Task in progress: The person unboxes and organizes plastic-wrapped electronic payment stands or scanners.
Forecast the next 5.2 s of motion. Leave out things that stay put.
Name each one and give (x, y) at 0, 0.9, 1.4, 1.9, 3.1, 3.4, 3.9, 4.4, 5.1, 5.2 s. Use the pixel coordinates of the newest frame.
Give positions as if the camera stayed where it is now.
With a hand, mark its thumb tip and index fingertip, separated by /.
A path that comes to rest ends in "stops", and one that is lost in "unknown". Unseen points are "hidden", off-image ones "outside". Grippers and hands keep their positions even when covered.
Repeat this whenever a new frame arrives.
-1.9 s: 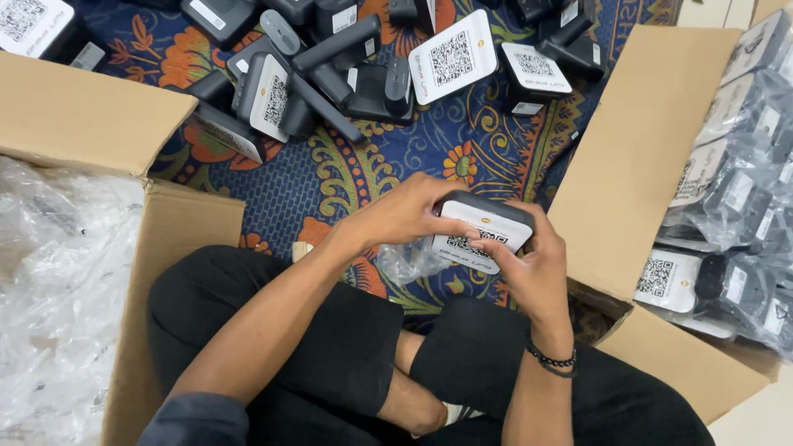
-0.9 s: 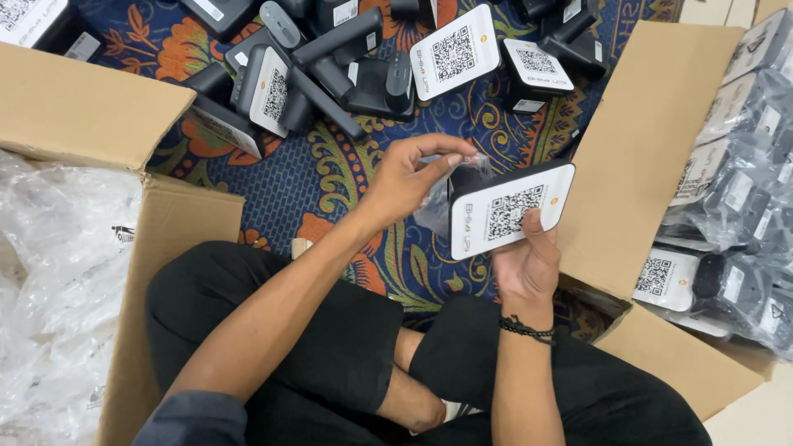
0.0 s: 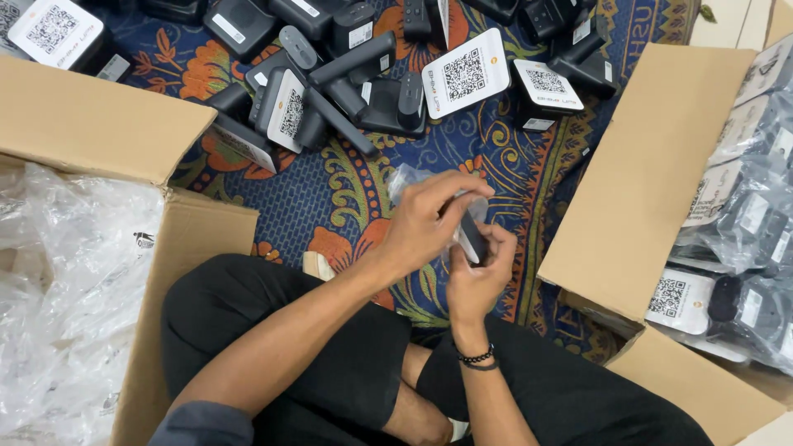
black QR payment stand: (471, 235) (444, 191) (443, 183) (446, 196) (445, 219) (447, 220) (434, 231) (430, 233) stops
clear plastic bag: (434, 204) (463, 188) (446, 184) (449, 192) (453, 195) (456, 200) (441, 219) (439, 215) (434, 228) (431, 231)
left hand: (470, 195)/(482, 188) (452, 196)/(451, 182) (459, 207)/(462, 200) (429, 187)/(454, 212) (458, 188)/(448, 182) (456, 183)/(455, 180) (441, 178)/(442, 179) (442, 160)/(430, 152) (428, 196)/(422, 182) (425, 194)/(415, 176)
right hand: (454, 243)/(481, 228) (446, 235)/(471, 213) (439, 237)/(450, 211) (476, 232)/(486, 198) (473, 199)/(482, 181) (485, 201)/(500, 183) (475, 200)/(494, 206) (448, 207)/(454, 197) (424, 228)/(437, 195) (420, 236)/(434, 201)

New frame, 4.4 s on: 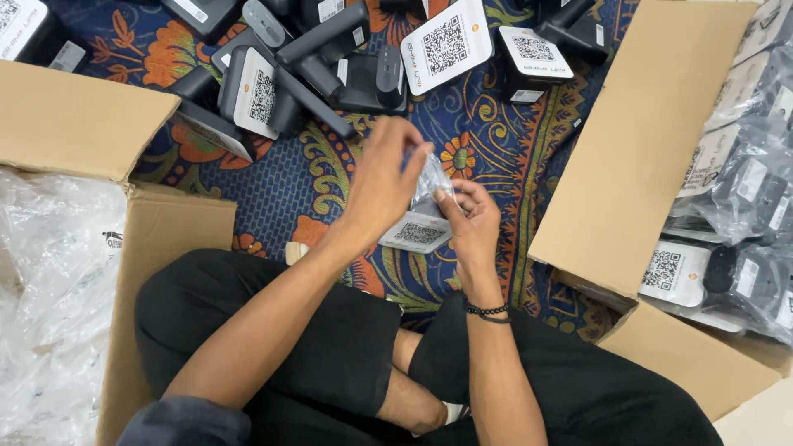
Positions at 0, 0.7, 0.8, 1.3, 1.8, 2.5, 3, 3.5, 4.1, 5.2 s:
black QR payment stand: (419, 223) (417, 226) (415, 227) (422, 217) (456, 148) (656, 274) (663, 298) (636, 266) (680, 270) (680, 270)
clear plastic bag: (425, 204) (422, 217) (419, 221) (422, 217) (457, 152) (654, 275) (661, 297) (634, 258) (680, 264) (680, 264)
left hand: (428, 146)/(415, 139) (418, 184)/(412, 170) (416, 183)/(404, 164) (440, 190)/(427, 180) (412, 132)/(424, 140) (710, 339)/(709, 324) (700, 343)/(713, 353) (685, 330)/(697, 339) (602, 241)/(621, 247) (30, 243)/outside
right hand: (438, 195)/(445, 185) (413, 217)/(425, 183) (410, 226)/(423, 189) (428, 204)/(453, 194) (496, 191)/(497, 171) (733, 321)/(763, 303) (723, 305)/(773, 279) (699, 270)/(702, 261) (685, 280)/(720, 250) (35, 238)/(28, 205)

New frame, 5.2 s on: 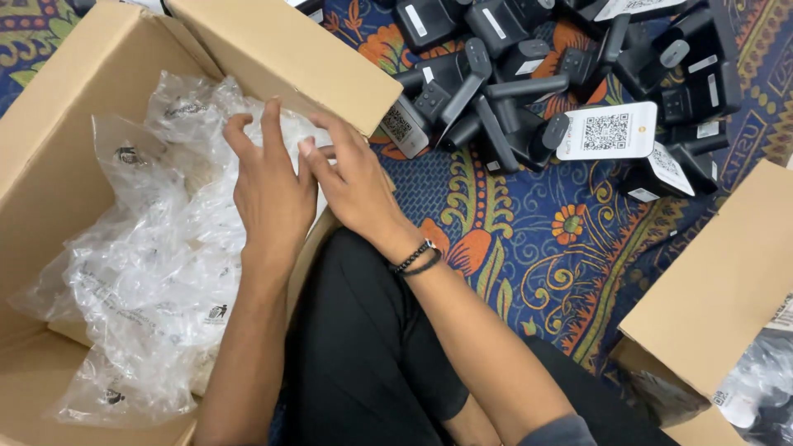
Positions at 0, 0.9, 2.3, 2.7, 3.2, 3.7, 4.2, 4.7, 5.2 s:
black QR payment stand: (486, 131) (486, 131) (585, 304) (629, 278) (634, 272) (612, 268) (610, 261) (562, 275) (551, 258)
clear plastic bag: hidden (305, 163) (631, 213) (635, 203) (640, 201) (623, 205) (626, 235) (582, 269) (583, 252)
left hand: (304, 143)/(271, 103) (337, 176)/(321, 182) (570, 226)/(602, 194) (569, 242)/(615, 215) (570, 260)/(630, 220) (594, 283)/(657, 239) (599, 331)/(677, 302) (603, 313)/(648, 254) (580, 229)/(592, 205)
right hand: (313, 142)/(318, 115) (474, 158)/(495, 134) (672, 309)/(657, 295) (688, 308)/(694, 302) (669, 298)/(713, 306) (627, 292)/(676, 290) (637, 297)/(669, 292) (590, 305)/(607, 271) (592, 294)/(602, 284)

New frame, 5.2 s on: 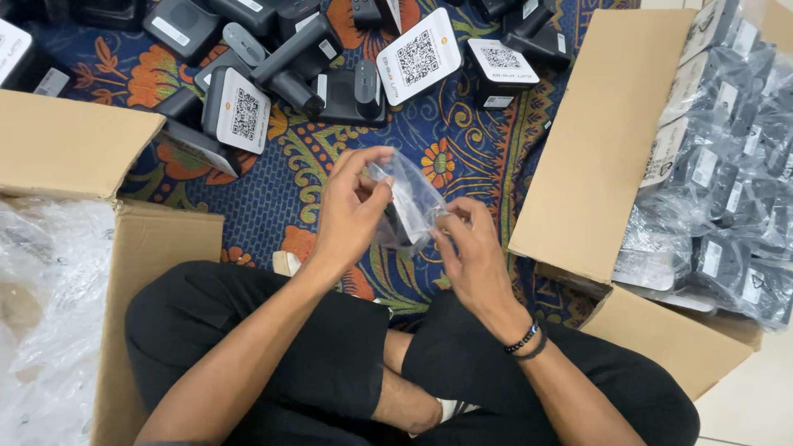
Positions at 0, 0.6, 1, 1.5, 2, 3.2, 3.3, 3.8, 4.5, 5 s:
black QR payment stand: (404, 213) (426, 205) (423, 218) (420, 187) (417, 189) (405, 185) (406, 181) (409, 181) (415, 182) (417, 192)
clear plastic bag: (406, 202) (424, 202) (420, 222) (414, 189) (412, 194) (398, 185) (399, 183) (403, 182) (408, 182) (417, 190)
left hand: (390, 182)/(390, 153) (417, 232)/(406, 158) (403, 250)/(413, 244) (401, 255)/(412, 201) (387, 221)/(405, 206) (412, 227)/(406, 204) (407, 230)/(414, 196) (397, 197)/(393, 196) (404, 220)/(405, 194) (403, 205)/(403, 180)
right hand: (437, 236)/(440, 223) (475, 203)/(479, 199) (454, 259)/(449, 228) (426, 244)/(432, 211) (427, 212)/(449, 209) (425, 202)/(427, 209) (425, 199)/(430, 214) (413, 221)/(417, 200) (431, 208)/(425, 196) (415, 211)/(420, 206)

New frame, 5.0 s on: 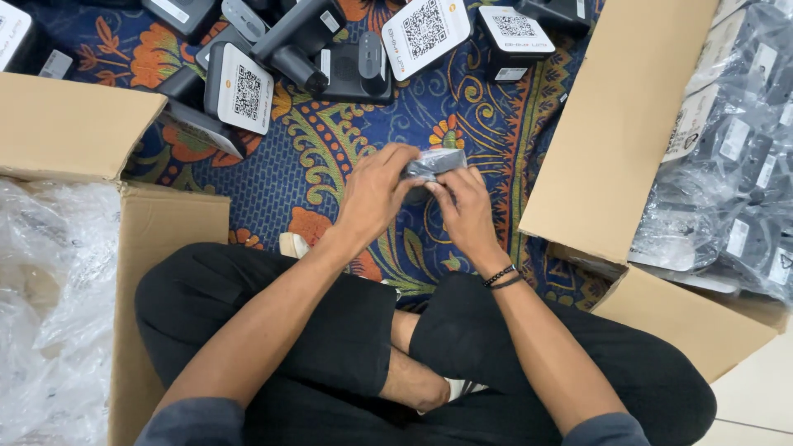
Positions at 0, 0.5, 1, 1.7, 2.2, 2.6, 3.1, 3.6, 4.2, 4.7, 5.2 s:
black QR payment stand: (431, 168) (437, 173) (423, 158) (473, 189) (565, 172) outside (749, 229) (739, 213) (716, 221) (718, 230) (746, 222)
clear plastic bag: (431, 166) (437, 170) (426, 158) (474, 189) (583, 182) outside (753, 227) (743, 211) (717, 214) (721, 223) (747, 217)
left hand: (416, 182)/(416, 156) (430, 177)/(418, 150) (434, 180)/(411, 158) (464, 175)/(453, 123) (534, 151)/(555, 151) (734, 244)/(745, 175) (684, 276)/(702, 229) (716, 286)/(710, 224) (684, 256)/(674, 194) (683, 257)/(672, 201) (670, 191)/(697, 176)
right hand: (429, 188)/(434, 183) (445, 184)/(466, 170) (408, 206)/(439, 158) (503, 158)/(485, 153) (645, 267)/(671, 210) outside (775, 253)/(781, 230) (756, 247)/(781, 221) (696, 249)/(746, 219) (725, 250)/(768, 223) outside

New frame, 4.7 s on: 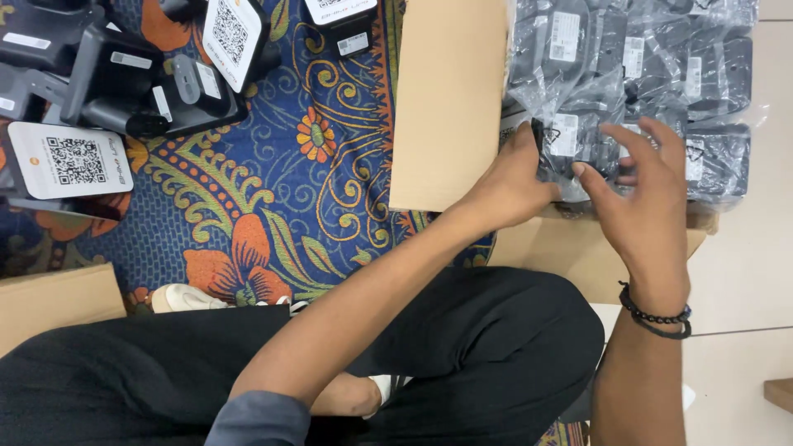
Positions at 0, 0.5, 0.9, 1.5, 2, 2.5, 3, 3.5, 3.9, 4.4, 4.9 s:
clear plastic bag: hidden hidden hidden outside outside outside (214, 88) (154, 105) (154, 93) (176, 118) (166, 124)
left hand: (555, 188)/(531, 127) (360, 158)/(401, 125) (51, 228)/(77, 181) outside outside outside (212, 136)/(207, 128) (159, 123)/(170, 146) (172, 141)/(148, 127) (153, 134)/(154, 132) (171, 136)/(112, 116)
right hand: (577, 169)/(609, 123) (540, 226)/(491, 155) (219, 152)/(194, 142) outside outside (60, 170)/(73, 183) (261, 130)/(258, 140) (182, 171)/(167, 114) (201, 134)/(199, 94) (197, 143)/(187, 84) (216, 119)/(209, 112)

